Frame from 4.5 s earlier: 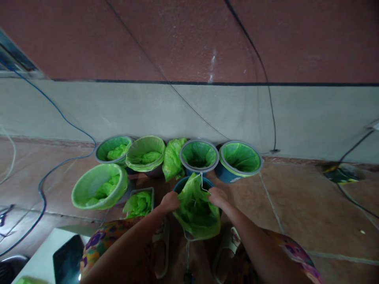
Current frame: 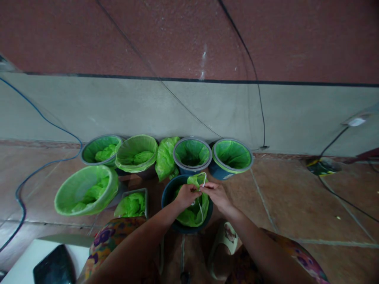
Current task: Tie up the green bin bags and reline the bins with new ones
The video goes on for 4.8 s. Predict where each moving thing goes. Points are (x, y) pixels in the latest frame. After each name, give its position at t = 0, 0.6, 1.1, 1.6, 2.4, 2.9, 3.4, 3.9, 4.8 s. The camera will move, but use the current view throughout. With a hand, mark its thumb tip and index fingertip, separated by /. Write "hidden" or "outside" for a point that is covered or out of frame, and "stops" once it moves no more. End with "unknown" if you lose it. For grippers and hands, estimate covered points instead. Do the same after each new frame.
filled green drawstring bag: (193, 205) (191, 203) (195, 196) (191, 197) (192, 209) (198, 204) stops
left hand: (201, 194)/(199, 195) (198, 193)/(196, 194) (189, 188)/(190, 185) (184, 184)/(185, 182) (208, 175)/(210, 165) (207, 186)/(208, 190) (197, 179)/(199, 185) (205, 186)/(205, 195) (201, 187)/(205, 188)
right hand: (200, 188)/(200, 188) (202, 196)/(198, 187) (214, 185)/(209, 180) (212, 176)/(210, 171) (195, 184)/(195, 181) (219, 164)/(215, 166) (222, 166)/(218, 163) (211, 172)/(213, 163) (203, 190)/(196, 186)

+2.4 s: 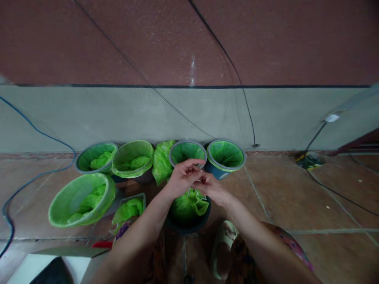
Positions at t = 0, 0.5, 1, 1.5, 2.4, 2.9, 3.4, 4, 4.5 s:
left hand: (202, 172)/(204, 163) (203, 184)/(204, 188) (193, 179)/(196, 184) (201, 185)/(202, 193) (197, 186)/(201, 187) (193, 180)/(193, 184) (188, 180)/(187, 186) (200, 186)/(199, 191) (195, 185)/(193, 184)
right hand: (191, 183)/(191, 179) (212, 161)/(208, 165) (214, 163)/(211, 161) (205, 171)/(207, 163) (199, 189)/(192, 185) (199, 180)/(198, 184) (206, 183)/(208, 189) (199, 172)/(195, 179) (196, 191)/(194, 188)

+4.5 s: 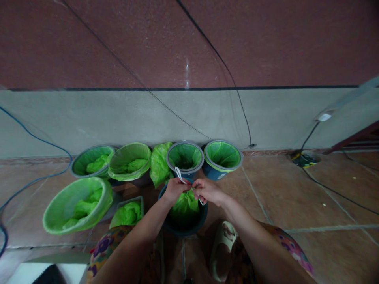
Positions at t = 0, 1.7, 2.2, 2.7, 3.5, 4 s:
filled green drawstring bag: (185, 206) (185, 211) (183, 210) (184, 211) (159, 140) (147, 134)
round brownish bin with green liner: (130, 164) (130, 164) (130, 164) (130, 164) (126, 166) (121, 181)
left hand: (191, 187)/(190, 186) (188, 196)/(188, 191) (186, 191)/(189, 191) (186, 183)/(189, 180) (125, 171)/(127, 174) (120, 196)/(120, 195)
right hand: (193, 193)/(191, 189) (195, 200)/(192, 202) (188, 181)/(191, 167) (189, 197)/(182, 193) (174, 134)/(181, 133) (154, 131)/(157, 129)

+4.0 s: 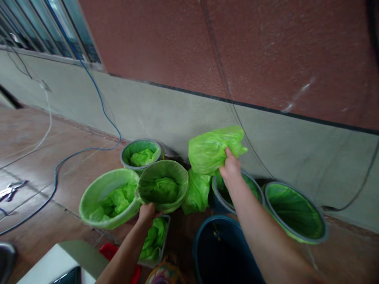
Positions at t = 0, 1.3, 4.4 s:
filled green drawstring bag: (216, 151) (181, 167) (181, 167)
round brownish bin with green liner: (163, 188) (157, 202) (157, 202)
right hand: (224, 148)/(224, 147) outside/(218, 282) unknown

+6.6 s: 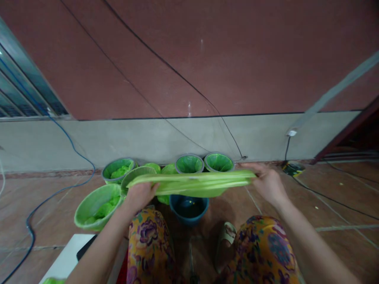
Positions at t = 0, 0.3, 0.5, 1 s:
new green bin bag: (195, 184) (187, 173) (184, 202) (176, 210)
right hand: (254, 177)/(243, 166) (240, 217)/(225, 209) (230, 238)/(217, 232) (214, 252)/(205, 257)

